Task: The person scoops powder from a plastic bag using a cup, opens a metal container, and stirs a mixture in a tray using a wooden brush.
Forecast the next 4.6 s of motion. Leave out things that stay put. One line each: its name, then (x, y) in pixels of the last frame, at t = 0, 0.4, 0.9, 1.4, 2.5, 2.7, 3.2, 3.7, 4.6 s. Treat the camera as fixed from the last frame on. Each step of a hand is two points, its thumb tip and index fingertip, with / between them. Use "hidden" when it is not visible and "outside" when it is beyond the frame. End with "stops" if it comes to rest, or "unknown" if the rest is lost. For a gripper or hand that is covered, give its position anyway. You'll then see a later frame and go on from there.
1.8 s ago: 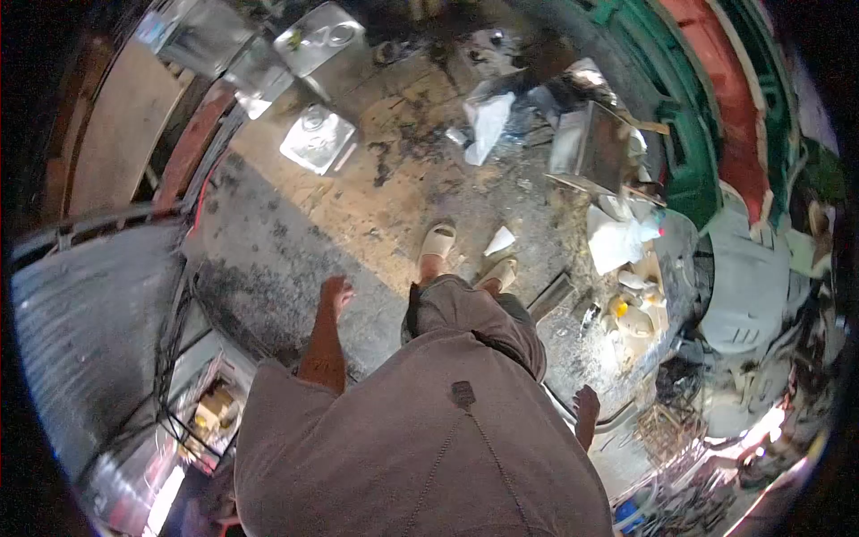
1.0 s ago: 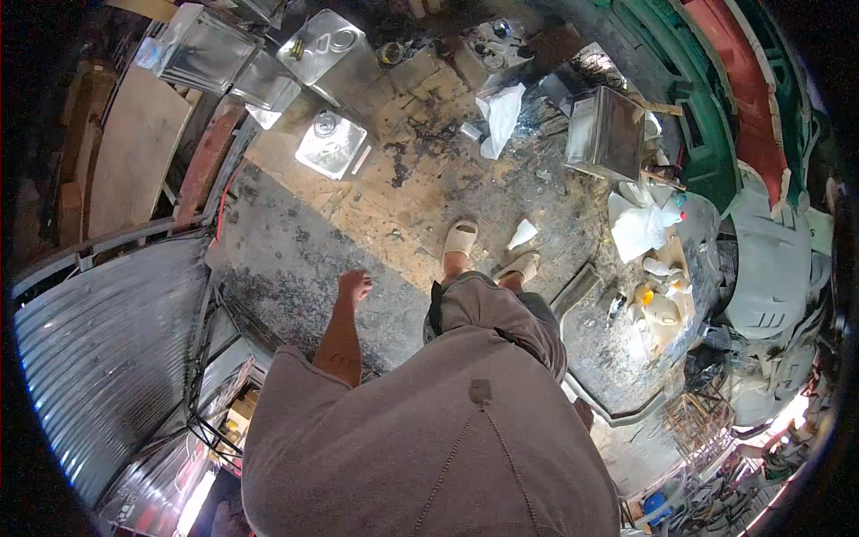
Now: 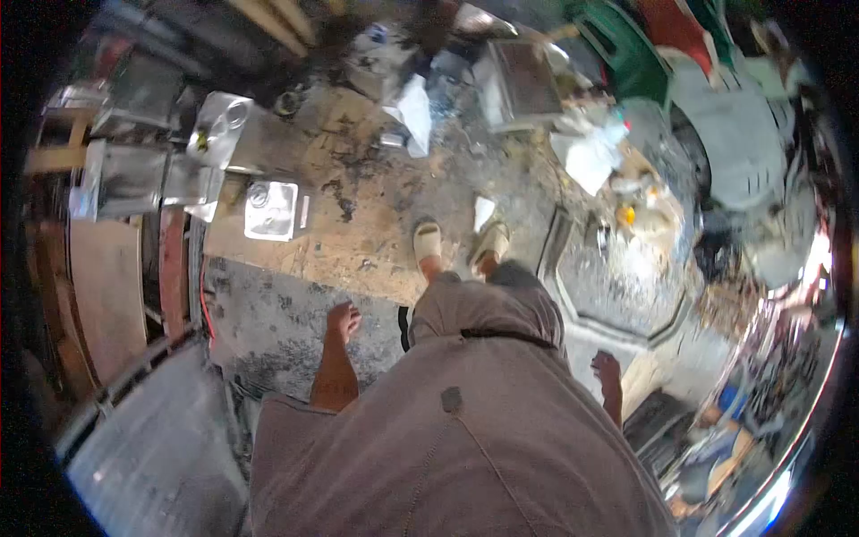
left hand: (351, 300)/(353, 302) (337, 274)/(337, 272) (436, 244)/(433, 251) (506, 252)/(499, 255) (430, 302)/(426, 302) (376, 337)/(371, 338) (345, 260)/(349, 254) (339, 270)/(337, 271) (481, 215)/(473, 219)
right hand: (603, 357)/(601, 353) (573, 376)/(570, 374) (556, 395)/(553, 391) (515, 445)/(513, 442) (543, 452)/(542, 446) (590, 422)/(586, 418) (563, 375)/(559, 371) (591, 329)/(588, 326) (642, 236)/(638, 236)

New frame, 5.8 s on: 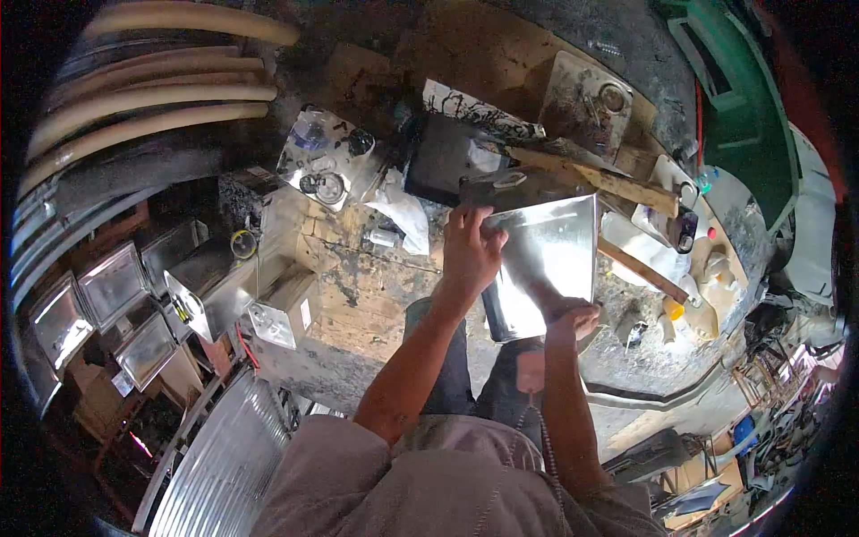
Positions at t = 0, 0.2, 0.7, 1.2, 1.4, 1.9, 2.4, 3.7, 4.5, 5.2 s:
large square metal tin with handle: (537, 260) (530, 252) (524, 251) (520, 251) (521, 250) (526, 247) (506, 264) (454, 294) (317, 314) (297, 298)
pale wooden stirring stick: (591, 177) (591, 177) (591, 177) (591, 177) (591, 177) (591, 177) (591, 177) (591, 177) (591, 177) (555, 163)
left hand: (501, 234)/(489, 210) (498, 245)/(487, 223) (498, 251)/(485, 223) (513, 191)/(496, 183) (506, 186)/(491, 183) (539, 217)/(530, 223) (544, 249)/(534, 250) (470, 303)/(466, 301) (311, 322)/(308, 324) (309, 311)/(303, 303)
right hand: (589, 294)/(584, 301) (582, 307)/(577, 312) (583, 318)/(575, 313) (585, 321)/(573, 316) (589, 321)/(576, 316) (564, 332)/(554, 322) (527, 334)/(517, 334) (463, 348)/(450, 343) (612, 375)/(613, 368) (604, 229)/(609, 187)

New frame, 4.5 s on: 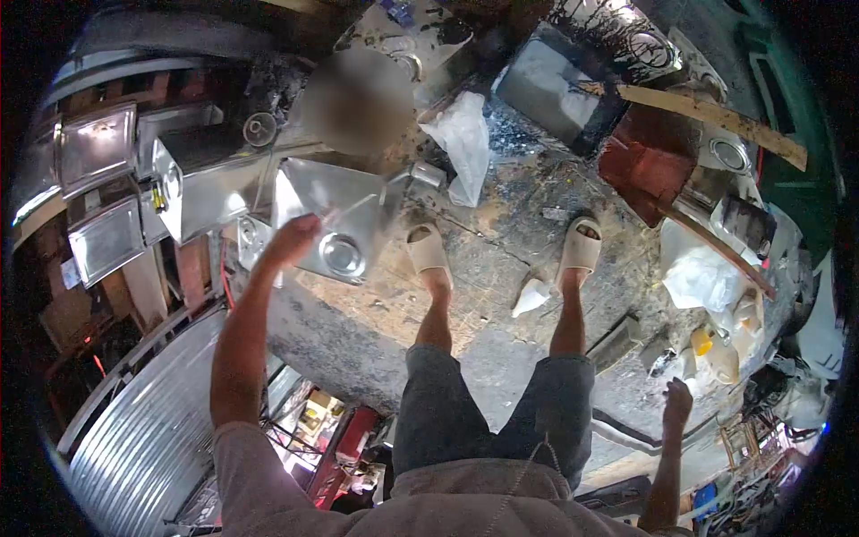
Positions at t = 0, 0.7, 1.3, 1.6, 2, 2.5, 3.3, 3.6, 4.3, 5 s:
large square metal tin with handle: (333, 217) (305, 206) (290, 222) (290, 222) (290, 222) (290, 222) (290, 222) (290, 222) hidden hidden
pale wooden stirring stick: (698, 115) (680, 109) (624, 165) (624, 199) (650, 145) (673, 126) (635, 159) (629, 136) (628, 155) (664, 141)
left hand: (320, 228)/(314, 232) (316, 228)/(310, 218) (375, 458)/(376, 454) (299, 462)/(305, 459) (351, 511)/(353, 503) (403, 534)/(395, 524) (373, 531)/(380, 520) outside (364, 532)/(371, 520) outside/(405, 527)
right hand: (672, 387)/(672, 380) (763, 156)/(760, 119) (652, 256)/(643, 226) (628, 334)/(632, 267) (732, 215)/(715, 178) (726, 131)/(739, 135) (714, 254)/(712, 239) (645, 174)/(657, 195) (702, 256)/(685, 194) (770, 291)/(752, 252)

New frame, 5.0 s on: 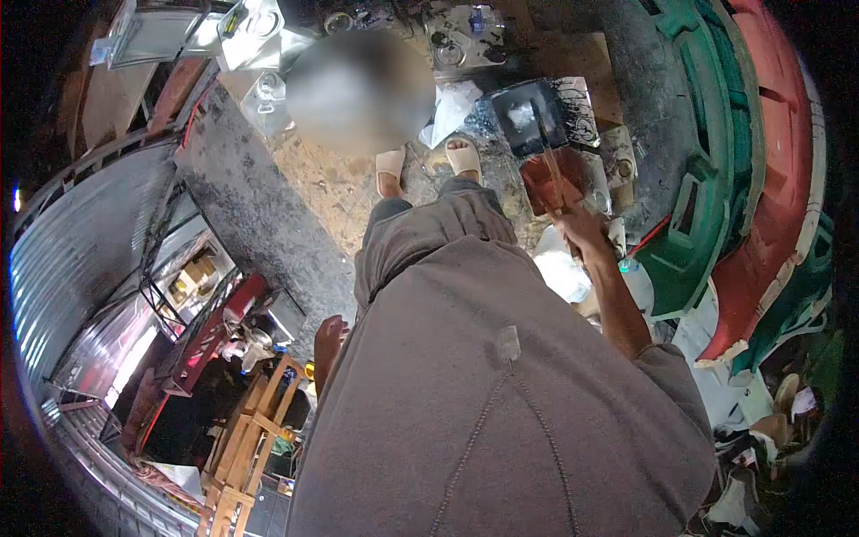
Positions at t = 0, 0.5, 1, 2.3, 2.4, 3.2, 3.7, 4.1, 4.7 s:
pale wooden stirring stick: (553, 168) (535, 168) (545, 169) (536, 159) (534, 158) (559, 186) (553, 191) (554, 214) (541, 197)
left hand: (338, 321)/(340, 317) (337, 329)/(337, 324) (337, 319)/(337, 313) (339, 324)/(338, 319) (340, 325)/(340, 321) (339, 312)/(338, 306) (354, 325)/(355, 319) (341, 304)/(345, 302) (342, 311)/(344, 306)
right hand: (559, 220)/(558, 208) (540, 209)/(541, 194) (538, 195)/(538, 198) (540, 204)/(545, 190) (534, 197)/(537, 188) (558, 237)/(562, 207) (556, 266)/(561, 232) (568, 268)/(564, 248) (560, 258)/(558, 229)

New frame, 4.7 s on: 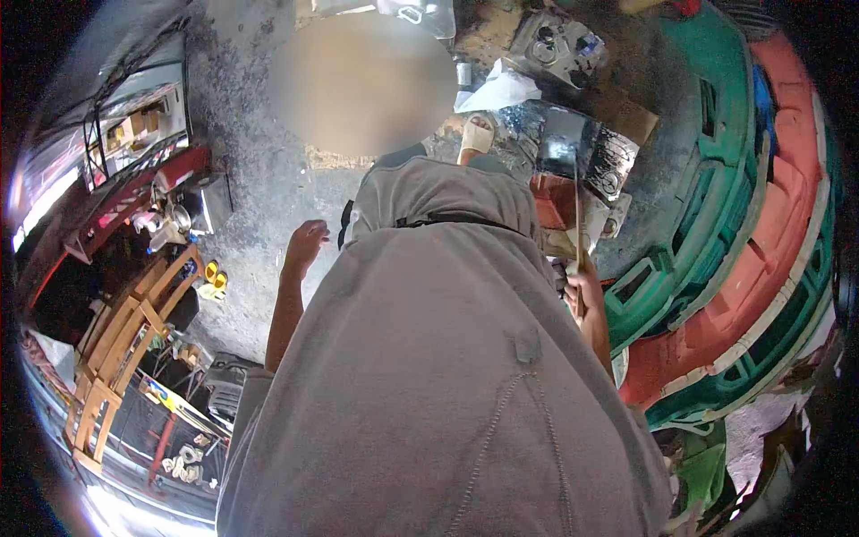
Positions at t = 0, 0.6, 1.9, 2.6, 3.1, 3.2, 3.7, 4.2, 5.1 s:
pale wooden stirring stick: (580, 222) (563, 181) (577, 207) (586, 197) (574, 189) (565, 172) (588, 209) (583, 172) (582, 182)
left hand: (324, 229)/(326, 225) (309, 252)/(311, 248) (317, 198)/(316, 192) (323, 227)/(322, 222) (315, 234)/(314, 231) (307, 239)/(307, 236) (278, 163)/(380, 163) (418, 432)/(577, 389) (372, 173)/(379, 177)
right hand: (571, 279)/(576, 254) (542, 215)/(549, 210) (559, 265)/(576, 237) (588, 220)/(582, 203) (563, 223)/(572, 210) (542, 201)/(549, 190) (578, 240)/(577, 241) (574, 191)/(576, 187) (581, 204)/(580, 203)

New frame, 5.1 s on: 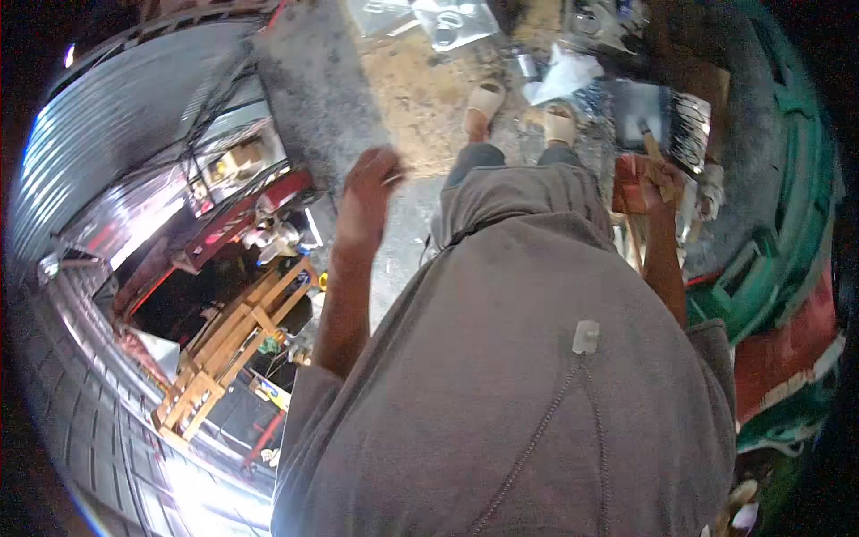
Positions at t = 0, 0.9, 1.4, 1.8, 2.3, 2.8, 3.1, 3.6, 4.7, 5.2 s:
pale wooden stirring stick: (652, 152) (654, 159) (668, 172) (657, 171) (643, 170) (638, 209) (639, 226) (618, 209) (657, 170) (661, 199)
left hand: (385, 166)/(398, 169) (421, 268)/(420, 263) (405, 238)/(407, 231) (420, 296)/(421, 292) (404, 306)/(404, 305) (379, 218)/(378, 217) (386, 185)/(387, 183) (344, 171)/(348, 171) (370, 218)/(372, 218) (401, 245)/(405, 243)
right hand: (656, 176)/(655, 175) (665, 218)/(665, 201) (669, 201)/(666, 199) (648, 200)/(651, 208) (637, 191)/(642, 197) (626, 241)/(630, 239) (622, 263)/(628, 256) (589, 261)/(606, 244) (649, 201)/(657, 182) (650, 268)/(663, 250)

